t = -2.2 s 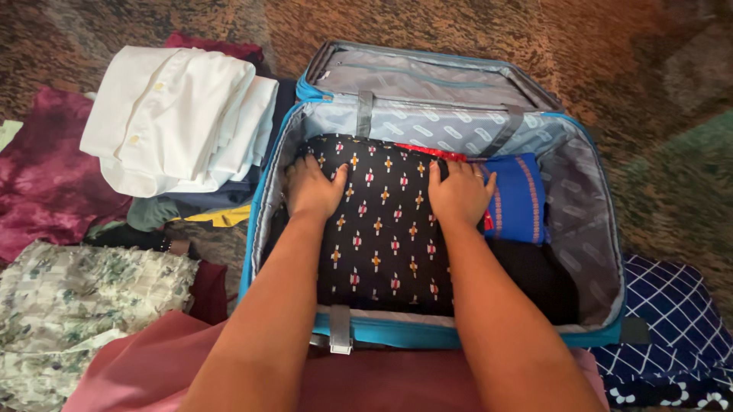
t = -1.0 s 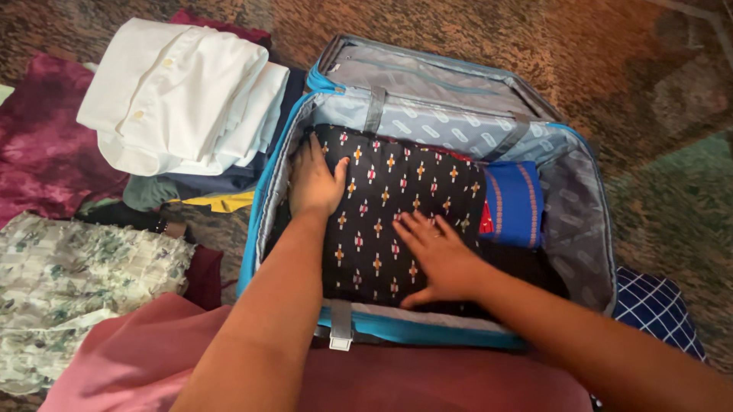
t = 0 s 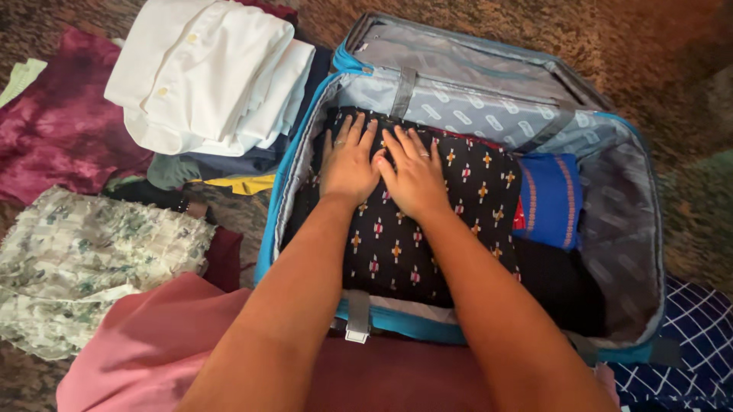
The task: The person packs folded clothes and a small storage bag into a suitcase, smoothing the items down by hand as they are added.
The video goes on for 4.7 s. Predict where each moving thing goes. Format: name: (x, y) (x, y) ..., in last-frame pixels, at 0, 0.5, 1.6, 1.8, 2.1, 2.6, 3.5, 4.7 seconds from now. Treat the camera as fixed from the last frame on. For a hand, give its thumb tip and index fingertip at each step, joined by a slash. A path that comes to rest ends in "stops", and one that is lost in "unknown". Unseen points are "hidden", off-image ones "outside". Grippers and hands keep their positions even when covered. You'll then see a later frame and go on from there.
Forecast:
navy garment with white grid pattern: (685, 343) (685, 343) (685, 343) (685, 343) (685, 343) (685, 343) (674, 327) (647, 229)
left hand: (381, 154)/(372, 121) (387, 155)/(369, 122) (436, 201)/(438, 141) (409, 297)/(434, 208) (382, 288)/(414, 204) (452, 242)/(453, 165) (657, 383)/(656, 319) (586, 203)/(632, 212)
right hand: (379, 162)/(388, 132) (428, 174)/(440, 144) (425, 205)/(447, 162) (447, 307)/(458, 230) (464, 293)/(471, 226) (679, 257)/outside (711, 358)/(707, 369) (628, 251)/(672, 195)

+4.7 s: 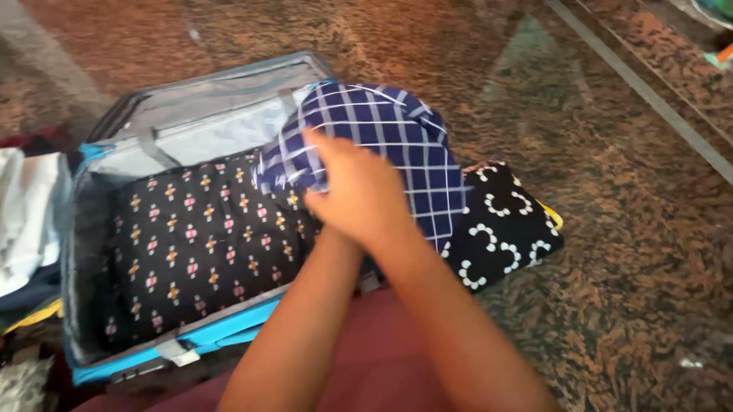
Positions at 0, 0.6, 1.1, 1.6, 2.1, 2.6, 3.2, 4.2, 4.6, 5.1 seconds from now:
navy garment with white grid pattern: (378, 154) (212, 184) (177, 163) (162, 173) (184, 205) (161, 212) (155, 207) (96, 207) (71, 210) (45, 208)
left hand: (330, 159)/(357, 148) (243, 162)/(262, 148) (180, 135)/(218, 112) (64, 162)/(124, 151) (137, 214)/(102, 195) (139, 219)/(112, 182) (155, 209)/(121, 191) (181, 191)/(156, 174) (157, 190)/(133, 183) (162, 191)/(141, 184)
right hand: (311, 188)/(309, 131) (261, 208)/(273, 157) (289, 162)/(280, 154) (279, 147)/(280, 144) (280, 181)/(287, 152) (275, 184)/(277, 135) (273, 167)/(284, 162) (197, 186)/(212, 163) (196, 186)/(210, 166) (207, 160)/(221, 160)

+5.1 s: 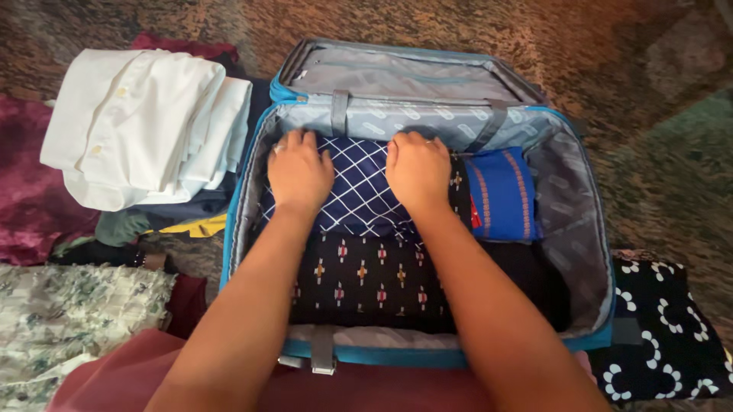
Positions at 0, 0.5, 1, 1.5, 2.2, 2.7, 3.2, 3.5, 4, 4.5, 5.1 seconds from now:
navy garment with white grid pattern: (355, 185) (377, 188) stops
left hand: (329, 155)/(310, 140) (325, 157)/(289, 144) (327, 160)/(292, 149) (346, 159)/(309, 131) (340, 172)/(305, 145) (375, 196)/(358, 150) (356, 190)/(357, 150) (353, 191)/(352, 151) (357, 184)/(355, 150) stops
right hand: (390, 144)/(398, 146) (388, 170)/(409, 154) (389, 168)/(410, 154) (391, 170)/(411, 157) (391, 167)/(411, 155) (393, 169)/(412, 156) (322, 185)/(330, 152) (327, 185)/(337, 147) (352, 176)/(366, 147) (414, 166)/(426, 157) (353, 169)/(349, 146)

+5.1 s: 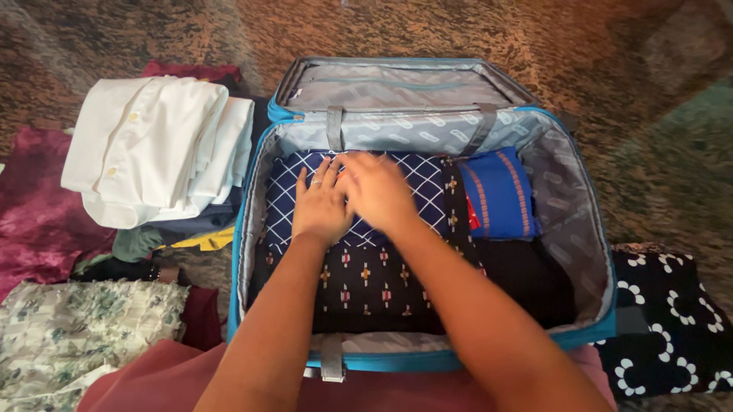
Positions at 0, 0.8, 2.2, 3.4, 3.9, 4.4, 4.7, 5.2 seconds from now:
left hand: (354, 197)/(348, 163) (354, 200)/(351, 166) (360, 197)/(347, 162) (367, 197)/(345, 162) (336, 182)/(325, 158) stops
right hand: (345, 177)/(340, 155) (340, 193)/(341, 161) (359, 193)/(362, 160) (420, 188)/(431, 164) (340, 190)/(341, 163) (343, 195)/(356, 158) (370, 194)/(387, 161) (450, 187)/(462, 164)

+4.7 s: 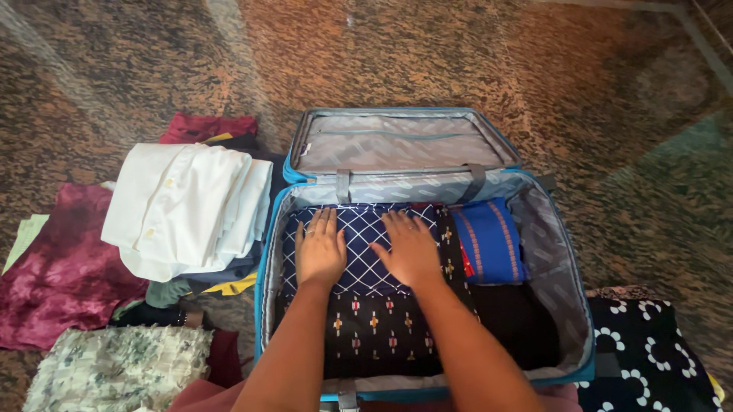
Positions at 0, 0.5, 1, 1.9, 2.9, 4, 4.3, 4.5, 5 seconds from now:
left hand: (340, 232)/(331, 209) (341, 231)/(333, 211) (479, 273)/(472, 225) (479, 281)/(469, 222) (443, 292)/(436, 290) (418, 363)/(408, 338) (413, 348)/(415, 339) (410, 328)/(415, 318) (413, 322)/(414, 319)
right hand: (372, 244)/(387, 212) (445, 235)/(455, 212) (475, 238)/(472, 215) (470, 225)/(479, 210) (462, 285)/(463, 295) (469, 341)/(463, 332) (463, 365)/(449, 350) (464, 349)/(446, 326) (445, 338)/(431, 333)

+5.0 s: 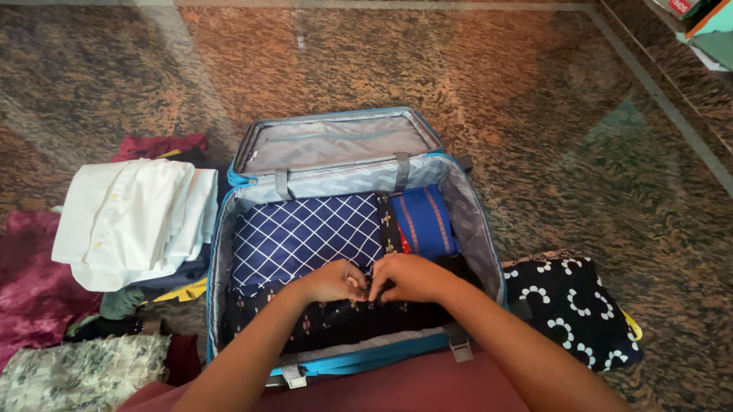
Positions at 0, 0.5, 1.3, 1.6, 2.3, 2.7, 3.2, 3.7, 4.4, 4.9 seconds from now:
left hand: (361, 299)/(363, 296) (376, 298)/(377, 291) (369, 299)/(373, 298) (369, 305)/(372, 301) (370, 303)/(375, 300) (371, 304)/(377, 299) (369, 299)/(373, 294) (369, 300)/(376, 297) (311, 217)/(302, 204) (311, 236)/(296, 214)
right hand: (385, 305)/(371, 302) (391, 290)/(385, 291) (386, 305)/(377, 296) (384, 308)/(377, 304) (381, 314)/(391, 304) (399, 303)/(393, 293) (390, 298)/(390, 289) (398, 298)/(388, 285) (320, 244)/(314, 221) (384, 319)/(380, 332)

